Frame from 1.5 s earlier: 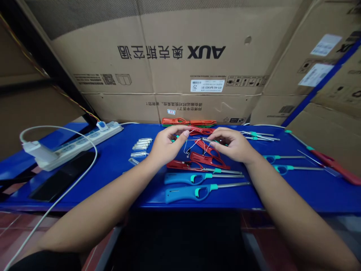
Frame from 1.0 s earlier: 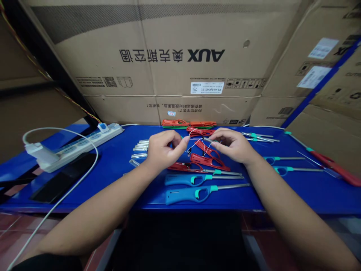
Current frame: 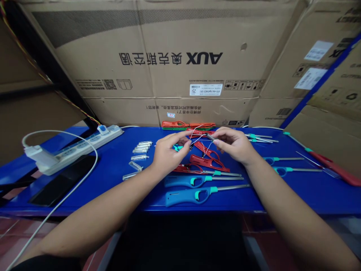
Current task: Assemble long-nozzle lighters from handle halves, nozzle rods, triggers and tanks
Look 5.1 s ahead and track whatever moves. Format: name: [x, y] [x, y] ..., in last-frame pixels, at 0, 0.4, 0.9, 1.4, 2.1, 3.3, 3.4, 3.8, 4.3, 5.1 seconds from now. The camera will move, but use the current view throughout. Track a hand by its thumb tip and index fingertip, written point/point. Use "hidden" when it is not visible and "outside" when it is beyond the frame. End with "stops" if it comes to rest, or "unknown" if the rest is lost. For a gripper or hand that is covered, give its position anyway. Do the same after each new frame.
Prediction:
metal nozzle rod with green collar and white wires: [214, 138] [214, 138] [214, 138] [214, 140] [212, 143] [212, 143] [212, 143] [210, 144] [208, 149] [202, 148]
left hand: [190, 142]/[194, 133] [188, 143]/[196, 136] [181, 141]/[191, 135] [182, 141]/[191, 135] [191, 147]/[200, 142] [193, 145]/[197, 139] [192, 145]/[196, 140] [191, 147]/[197, 142] [193, 146]/[195, 147] [199, 152]/[203, 150]
right hand: [213, 142]/[212, 139] [213, 142]/[211, 140] [213, 143]/[211, 140] [211, 143]/[210, 141] [212, 145]/[207, 143] [213, 146]/[208, 144] [213, 147]/[207, 144] [211, 147]/[206, 145] [207, 152]/[202, 149] [203, 151]/[198, 151]

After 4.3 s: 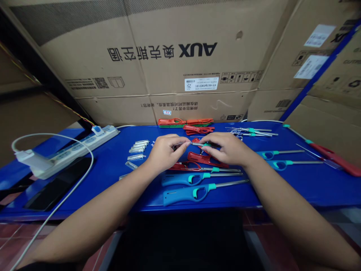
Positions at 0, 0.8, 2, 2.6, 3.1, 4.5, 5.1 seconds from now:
metal nozzle rod with green collar and white wires: [204, 145] [199, 145] [223, 141] [212, 116] [207, 119] [202, 125] [201, 129]
left hand: [189, 143]/[191, 144] [195, 149]/[199, 147] [186, 139]/[188, 130] [190, 140]/[190, 134] [188, 134]/[186, 135] [182, 135]/[186, 134] [173, 129]/[176, 128]
right hand: [204, 149]/[198, 146] [200, 148]/[195, 148] [225, 143]/[228, 143] [214, 119]/[217, 119] [206, 122]/[210, 122] [202, 127]/[198, 129] [203, 132]/[196, 125]

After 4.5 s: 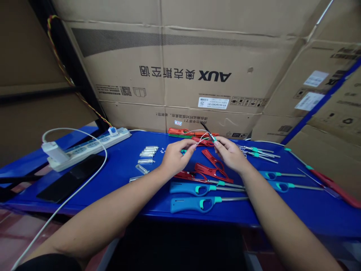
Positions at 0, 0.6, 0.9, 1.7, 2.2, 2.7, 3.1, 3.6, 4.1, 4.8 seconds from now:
metal nozzle rod with green collar and white wires: [214, 139] [213, 143] [212, 146] [214, 155] [214, 161] [206, 157] [206, 157] [209, 156] [208, 161] [207, 159]
left hand: [196, 146]/[198, 146] [188, 140]/[191, 139] [188, 140]/[191, 140] [193, 145]/[194, 145] [198, 153]/[201, 148] [199, 157]/[197, 158] [203, 154]/[201, 158] [203, 156]/[201, 157] [206, 164]/[196, 161] [205, 158]/[198, 167]
right hand: [214, 141]/[209, 142] [214, 146]/[207, 139] [214, 148]/[205, 141] [213, 152]/[203, 149] [212, 159]/[203, 154] [208, 161]/[201, 156] [204, 160]/[200, 157] [206, 158]/[203, 155] [206, 166]/[199, 161] [209, 163]/[200, 156]

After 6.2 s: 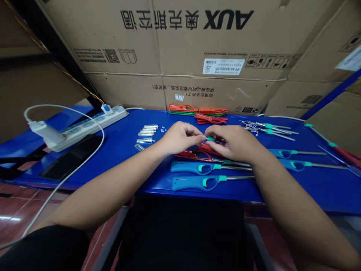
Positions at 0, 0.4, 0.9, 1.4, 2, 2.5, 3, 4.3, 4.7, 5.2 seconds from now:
metal nozzle rod with green collar and white wires: [210, 139] [211, 132] [210, 130] [211, 131] [211, 132] [211, 133] [212, 134] [230, 123] stops
left hand: [207, 139]/[204, 142] [205, 128]/[201, 133] [205, 128]/[199, 137] [206, 133]/[200, 139] [205, 132]/[201, 139] [203, 137]/[199, 143] [205, 136]/[205, 136] [200, 126]/[200, 114] [198, 119]/[190, 115] [199, 119]/[194, 119]
right hand: [210, 142]/[205, 136] [212, 137]/[207, 128] [214, 135]/[209, 130] [217, 135]/[210, 131] [215, 137]/[209, 131] [216, 138]/[209, 133] [216, 139]/[209, 134] [228, 128]/[220, 124] stops

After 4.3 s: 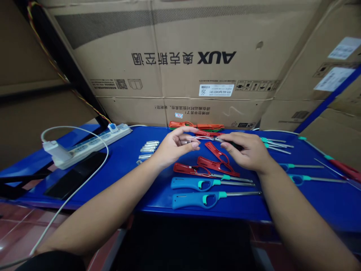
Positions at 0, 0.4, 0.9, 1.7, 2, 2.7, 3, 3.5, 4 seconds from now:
metal nozzle rod with green collar and white wires: [225, 141] [226, 139] [225, 139] [221, 141] [237, 136] [268, 143] hidden hidden hidden
red handle half: [214, 166] [214, 166] [214, 166] [214, 166] [214, 166] [214, 166] [214, 166] [226, 154] [211, 149]
left hand: [198, 144]/[197, 133] [196, 138]/[189, 134] [196, 138]/[192, 137] [196, 139]/[198, 136] [182, 127]/[193, 130] [187, 129]/[192, 134] [193, 151]/[191, 152] [191, 154]/[193, 153] [189, 134]/[189, 134]
right hand: [224, 144]/[217, 141] [225, 143]/[218, 140] [224, 143]/[216, 139] [223, 146]/[215, 142] [236, 139]/[229, 136] [263, 147]/[261, 147] [248, 142]/[248, 141] [218, 151]/[217, 153] [210, 153]/[215, 150]

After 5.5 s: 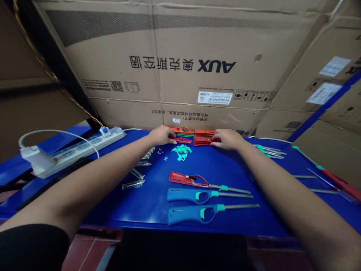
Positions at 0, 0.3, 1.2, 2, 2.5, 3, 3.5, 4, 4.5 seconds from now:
red handle half: [187, 179] [187, 179] [187, 181] [190, 177] [190, 177] [177, 138] [175, 138] [172, 140] [172, 138]
metal nozzle rod with green collar and white wires: [224, 187] [224, 187] [224, 191] [226, 179] [251, 156] hidden hidden hidden hidden
left hand: [177, 143]/[175, 139] [178, 143]/[175, 138] [181, 182]/[186, 176] [181, 181]/[184, 175] [181, 184]/[184, 175] [171, 139]/[172, 136] [172, 138]/[175, 137] [165, 146]/[160, 144] [167, 144]/[161, 141]
right hand: [212, 143]/[214, 142] [209, 148]/[210, 148] [195, 181]/[196, 181] [220, 184]/[217, 176] [249, 160]/[246, 159] [215, 141]/[212, 140] [183, 140]/[185, 139] stops

